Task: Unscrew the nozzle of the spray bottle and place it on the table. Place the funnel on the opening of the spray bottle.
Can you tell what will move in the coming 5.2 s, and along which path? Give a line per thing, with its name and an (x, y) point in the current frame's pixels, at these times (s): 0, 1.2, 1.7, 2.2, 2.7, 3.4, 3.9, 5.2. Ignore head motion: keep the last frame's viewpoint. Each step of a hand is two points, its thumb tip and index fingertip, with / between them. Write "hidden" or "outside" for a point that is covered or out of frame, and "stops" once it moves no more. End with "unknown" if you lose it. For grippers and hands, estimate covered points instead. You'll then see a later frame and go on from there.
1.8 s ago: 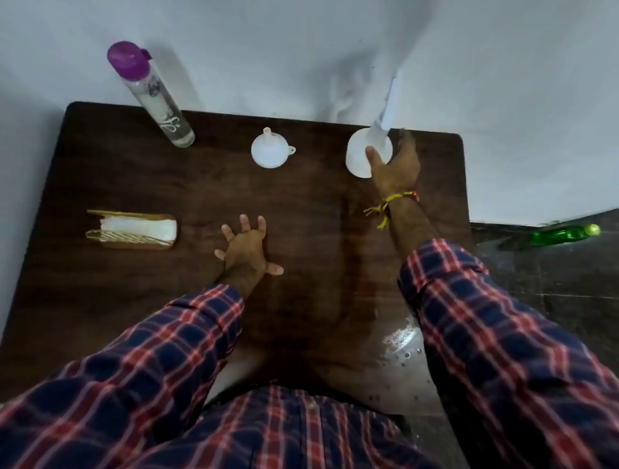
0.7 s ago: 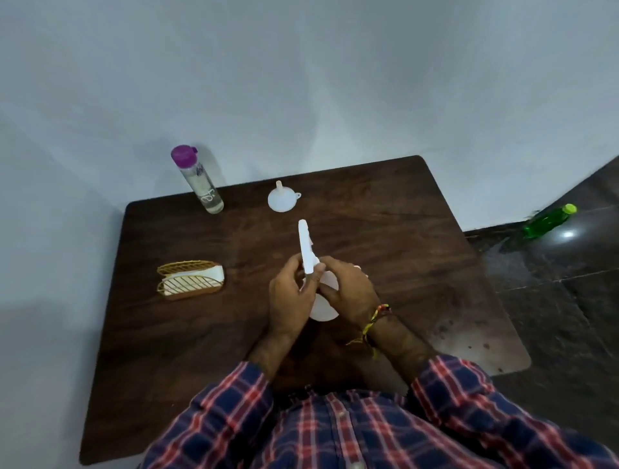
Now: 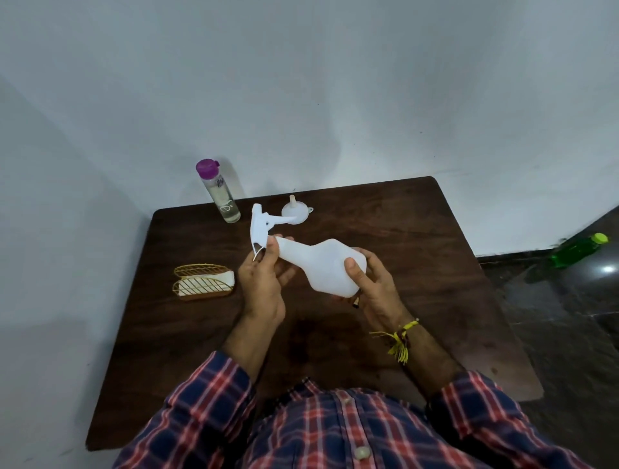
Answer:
white spray bottle body: (329, 266) (325, 291) (327, 299) (331, 308) (334, 306) (407, 302) (369, 289) (345, 299)
white spray nozzle with tube: (261, 224) (267, 237) (286, 231) (293, 232) (279, 234) (270, 223) (267, 285) (257, 289)
left hand: (277, 240)/(279, 238) (286, 246)/(279, 242) (307, 248)/(298, 238) (311, 250)/(297, 233) (298, 247)/(284, 240) (290, 231)/(272, 225) (274, 290)/(258, 289) (242, 349)/(216, 322)
right hand: (348, 259)/(346, 250) (329, 301)/(338, 264) (318, 313)/(325, 275) (328, 303)/(327, 270) (325, 327)/(330, 281) (390, 314)/(412, 281) (353, 298)/(378, 272) (292, 296)/(293, 294)

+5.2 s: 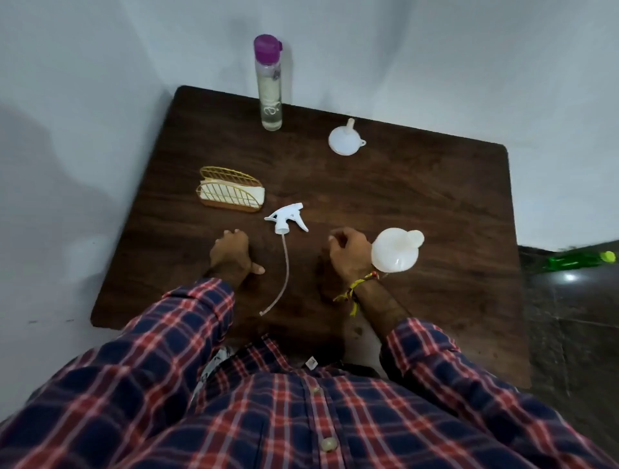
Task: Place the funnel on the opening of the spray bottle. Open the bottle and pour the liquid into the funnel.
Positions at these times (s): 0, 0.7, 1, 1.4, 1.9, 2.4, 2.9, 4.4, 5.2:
white spray bottle body: (396, 250) (396, 250) (396, 250) (396, 250) (396, 250) (399, 261) (395, 264) (390, 257) (390, 257)
white plastic funnel: (345, 140) (335, 132) (330, 141) (338, 178) (473, 204) (417, 229) (420, 234) (429, 236) (429, 236)
left hand: (262, 273)/(238, 238) (258, 268)/(239, 235) (259, 271)/(239, 236) (264, 248)/(246, 225) (406, 263)/(396, 214) (420, 259)/(404, 231) (416, 264)/(402, 229) (248, 272)/(217, 222) (248, 270)/(217, 219)
right hand: (331, 237)/(331, 234) (323, 135)/(336, 123) (316, 144)/(339, 130) (355, 174)/(354, 166) (482, 212)/(482, 204) (439, 231)/(432, 209) (429, 224)/(448, 185) (302, 198)/(311, 204) (246, 74)/(272, 62)

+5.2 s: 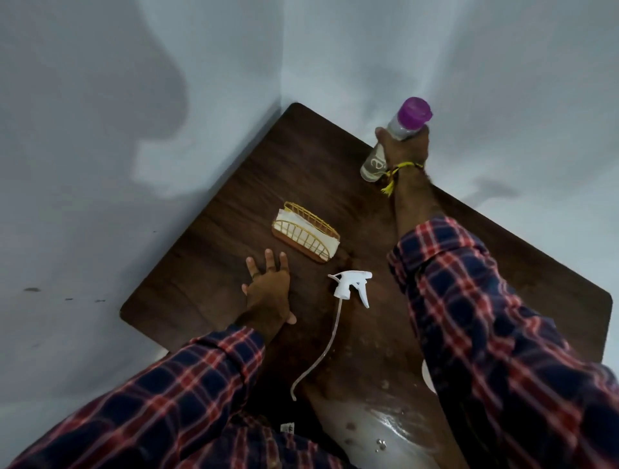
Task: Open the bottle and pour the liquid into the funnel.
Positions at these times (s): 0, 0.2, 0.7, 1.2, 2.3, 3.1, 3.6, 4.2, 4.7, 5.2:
clear printed bottle: (387, 150) (384, 157) (409, 284) (397, 396) (404, 404) (406, 409) (422, 412) (478, 465) outside outside
purple bottle cap: (415, 113) (412, 122) (450, 276) (447, 427) (462, 449) (465, 460) (478, 436) (399, 377) hidden hidden
left hand: (291, 322)/(280, 253) (291, 322)/(280, 253) (290, 297)/(283, 264) (466, 456)/(479, 402) (453, 444)/(483, 414) (431, 454)/(484, 421) (482, 450)/(459, 387) (390, 387)/(395, 354) outside/(573, 385) (543, 468)/(557, 385)
right hand: (378, 130)/(408, 125) (377, 138)/(404, 133) (401, 276)/(437, 265) (390, 408)/(418, 371) (403, 412)/(429, 388) (398, 420)/(424, 380) (416, 435)/(444, 400) outside/(512, 467) outside outside/(609, 463)

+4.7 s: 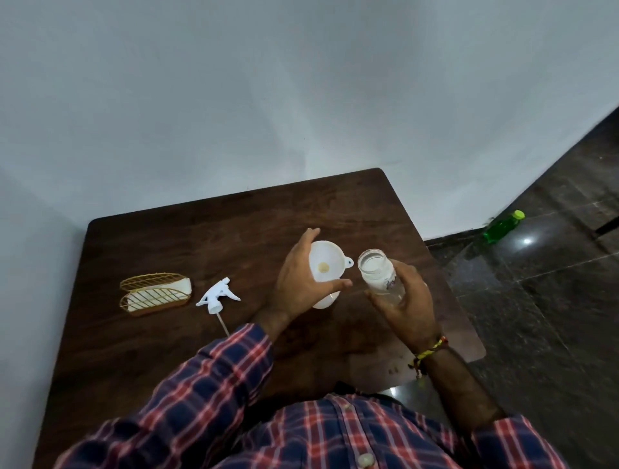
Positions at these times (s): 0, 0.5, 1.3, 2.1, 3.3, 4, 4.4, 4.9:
clear printed bottle: (383, 278) (386, 270) (393, 262) (391, 260) (392, 259) stops
left hand: (352, 282)/(318, 229) (351, 282)/(324, 236) stops
right hand: (368, 293)/(382, 264) (367, 281)/(373, 248) (376, 274)/(371, 240) (376, 272)/(369, 239) (378, 268)/(370, 238) (381, 265)/(368, 238) stops

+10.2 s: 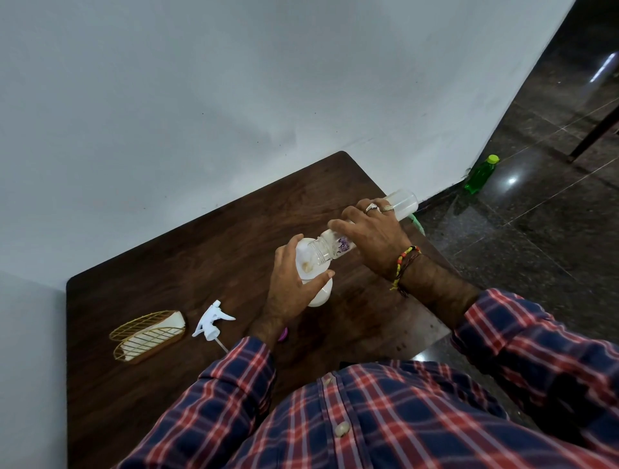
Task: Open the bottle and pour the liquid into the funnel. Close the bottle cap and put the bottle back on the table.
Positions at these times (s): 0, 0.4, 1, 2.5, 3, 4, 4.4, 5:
clear printed bottle: (365, 228) (364, 227) (364, 226) (361, 225) (359, 241) (346, 272) (286, 304) (236, 311)
purple bottle cap: (282, 334) (282, 334) (282, 334) (282, 334) (282, 334) (259, 313) (212, 258) (156, 304)
left hand: (332, 270)/(302, 234) (332, 270)/(302, 235) (332, 270)/(301, 234) (332, 271)/(301, 234) (334, 271)/(293, 226) (266, 310)/(252, 298) (231, 256)/(211, 246) (195, 296)/(179, 283)
right hand: (355, 242)/(334, 223) (356, 246)/(335, 226) (357, 245)/(335, 226) (356, 241)/(330, 222) (342, 254)/(338, 225) (323, 278)/(344, 245) (261, 312)/(281, 274) (214, 331)/(223, 284)

